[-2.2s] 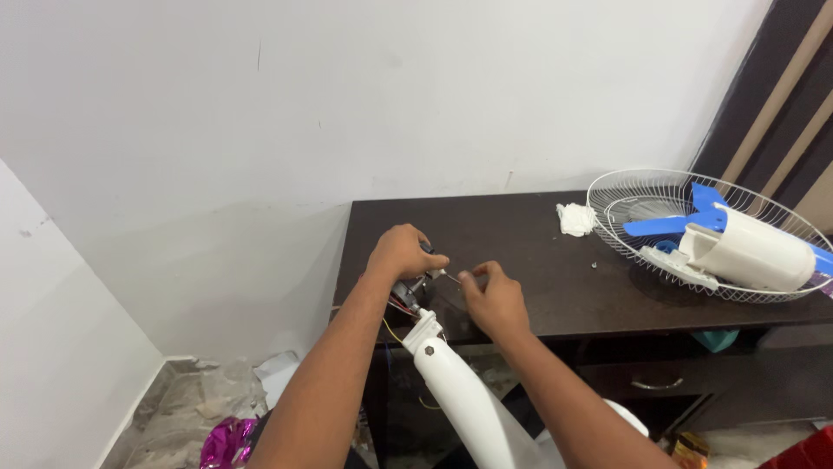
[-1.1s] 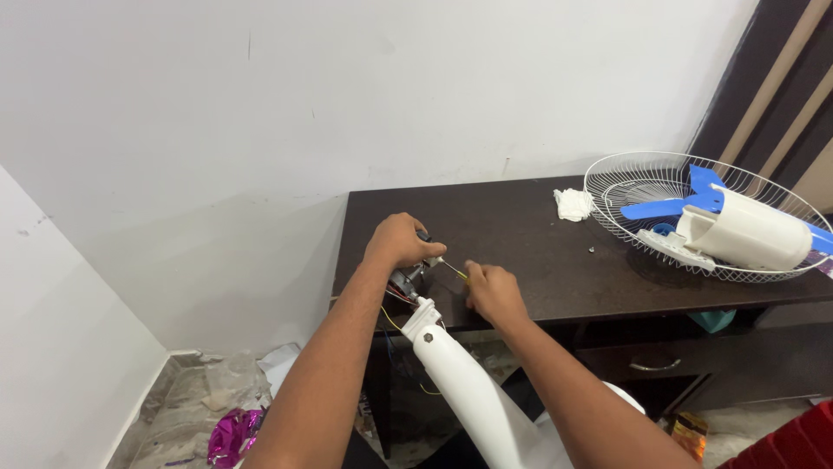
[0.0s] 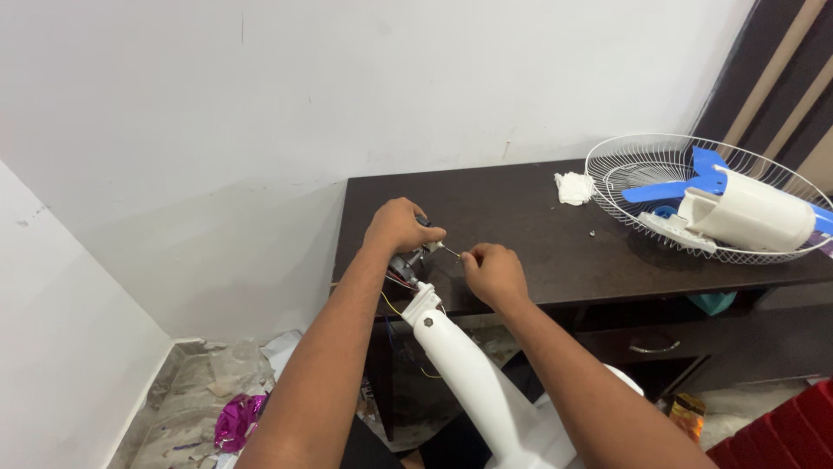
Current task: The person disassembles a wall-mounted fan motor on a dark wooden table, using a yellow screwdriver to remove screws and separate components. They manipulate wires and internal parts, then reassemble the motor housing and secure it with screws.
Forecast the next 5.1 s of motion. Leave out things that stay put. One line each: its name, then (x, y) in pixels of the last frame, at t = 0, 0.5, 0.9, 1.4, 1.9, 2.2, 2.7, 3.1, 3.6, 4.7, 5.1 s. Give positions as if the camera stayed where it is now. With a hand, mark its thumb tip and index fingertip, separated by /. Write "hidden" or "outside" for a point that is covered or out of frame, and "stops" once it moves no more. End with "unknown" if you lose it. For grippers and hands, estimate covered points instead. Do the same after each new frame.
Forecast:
yellow screwdriver: (463, 257) (462, 257) (467, 253) (468, 257) (469, 256) (470, 256) (471, 263) (470, 267) (477, 270) (477, 263) (470, 257)

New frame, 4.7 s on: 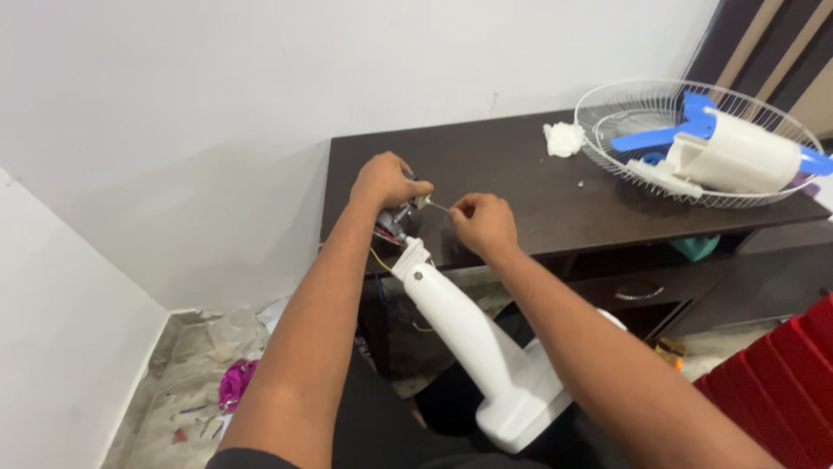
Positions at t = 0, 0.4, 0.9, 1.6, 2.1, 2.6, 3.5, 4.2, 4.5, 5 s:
yellow screwdriver: (450, 211) (443, 210) (451, 217) (462, 206) (483, 219) stops
small metal screw: hidden hidden hidden (445, 231) (446, 230) (488, 221) (565, 203) (581, 192) (581, 184) (581, 184)
right hand: (453, 213)/(456, 211) (444, 212)/(455, 219) (447, 223)/(455, 216) (465, 216)/(464, 199) (440, 237)/(439, 233) (534, 184)/(535, 176) (517, 208)/(563, 197) (531, 202)/(580, 193) (525, 205)/(576, 197) (537, 198)/(583, 191)

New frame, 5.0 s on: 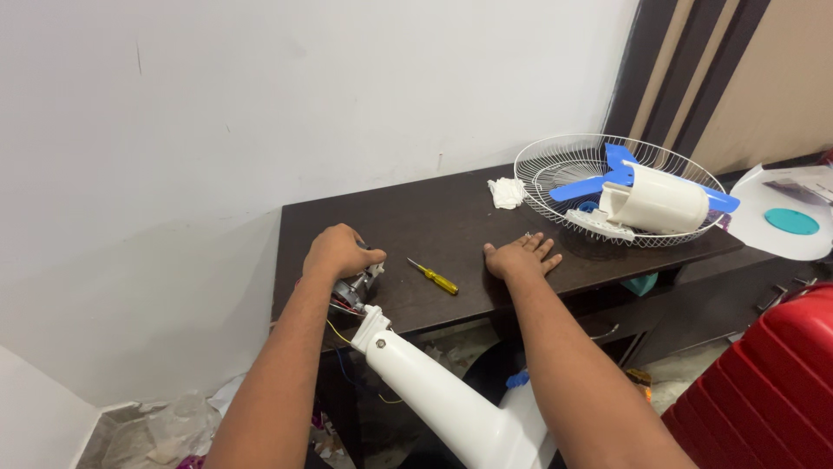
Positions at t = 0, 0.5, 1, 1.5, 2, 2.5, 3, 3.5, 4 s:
left hand: (378, 259)/(359, 252) (380, 257)/(360, 249) (377, 241)/(359, 244) (370, 230)/(360, 243) (364, 242)/(360, 242) (363, 227)/(342, 238) (375, 244)/(350, 240) stops
right hand: (488, 246)/(530, 235) (484, 244)/(530, 230) (387, 269)/(385, 249) (367, 261)/(383, 251) (368, 259)/(383, 253) (372, 261)/(375, 247) (377, 267)/(377, 252) (392, 265)/(385, 253) (390, 268)/(383, 260)

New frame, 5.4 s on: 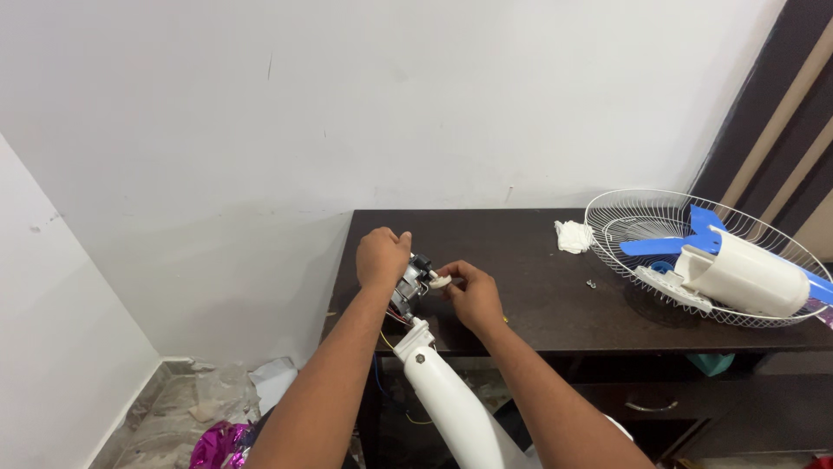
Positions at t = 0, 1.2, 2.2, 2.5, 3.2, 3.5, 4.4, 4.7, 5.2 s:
right hand: (446, 285)/(441, 276) (446, 289)/(439, 272) (434, 280)/(447, 296) (441, 280)/(448, 276) (438, 279)/(444, 274) (435, 278)/(440, 292) (436, 279)/(441, 263) (429, 287)/(435, 258) (422, 285)/(431, 257)

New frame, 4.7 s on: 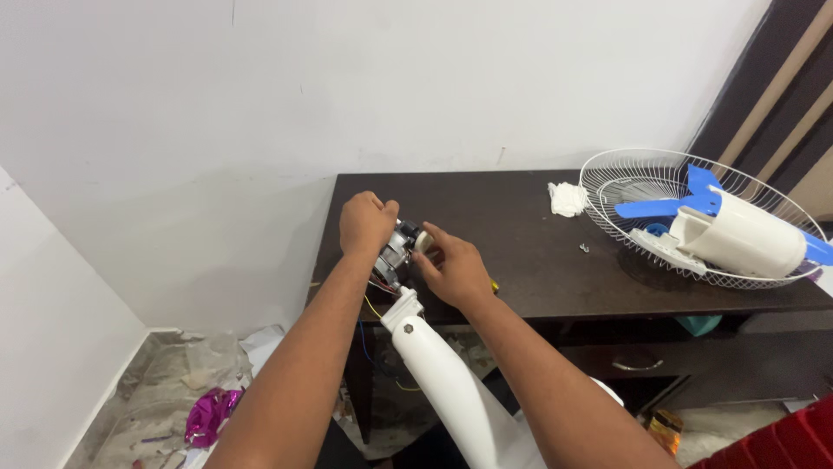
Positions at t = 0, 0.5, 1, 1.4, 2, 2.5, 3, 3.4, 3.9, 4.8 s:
yellow screwdriver: (493, 285) (493, 285) (493, 285) (493, 285) (493, 285) (493, 285) (493, 285) (469, 253) (453, 210) (427, 286)
white fan stand with motor: (429, 354) (429, 352) (427, 359) (422, 362) (425, 360) (433, 360) (426, 355) (427, 358) (417, 366) (408, 375)
round white plastic cam: (423, 242) (421, 240) (424, 244) (540, 220) (587, 246) (625, 268) stops
left hand: (392, 206)/(384, 216) (398, 212)/(389, 216) (396, 213)/(392, 214) (396, 214)/(390, 215) (398, 212)/(392, 213) (402, 213)/(397, 215) (400, 217)/(393, 214) (402, 215)/(395, 213) (396, 216)/(388, 207) (407, 249)/(376, 234)
right hand: (420, 256)/(426, 225) (412, 253)/(422, 224) (410, 253)/(425, 243) (526, 214)/(557, 214) (597, 248)/(634, 267) (582, 235)/(629, 236) (460, 249)/(467, 237) (474, 258)/(493, 255) (468, 206)/(472, 213) (422, 305)/(439, 282)

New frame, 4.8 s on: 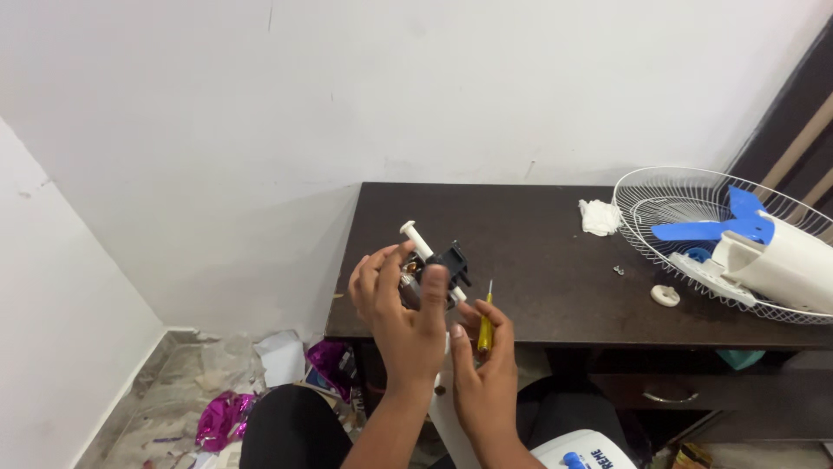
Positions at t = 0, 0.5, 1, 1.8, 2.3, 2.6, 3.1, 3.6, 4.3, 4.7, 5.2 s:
yellow screwdriver: (485, 320) (507, 335) (543, 334) (537, 365) (657, 411) (634, 365) (651, 362) (627, 314) (542, 279) (556, 224) (542, 241)
white fan stand with motor: (445, 404) (460, 414) (484, 433) outside (491, 369) (448, 253) (538, 217) (457, 178) (405, 215) (398, 228) (388, 230)
left hand: (450, 271)/(415, 253) (450, 323)/(425, 262) (447, 359)/(450, 269) (536, 328)/(403, 282) (534, 239)/(431, 150) (509, 173)/(449, 113) (621, 201)/(561, 102) (550, 299)/(561, 220) (515, 251)/(504, 223) (509, 263)/(504, 235) (369, 222)/(308, 241)
right hand: (458, 328)/(475, 303) (487, 340)/(493, 317) (525, 339)/(529, 314) (508, 356)/(513, 343) (582, 390)/(576, 381) (572, 370)/(564, 357) (598, 387)/(592, 367) (571, 332)/(598, 298) (517, 292)/(528, 277) (529, 238)/(544, 230) (521, 253)/(529, 259)

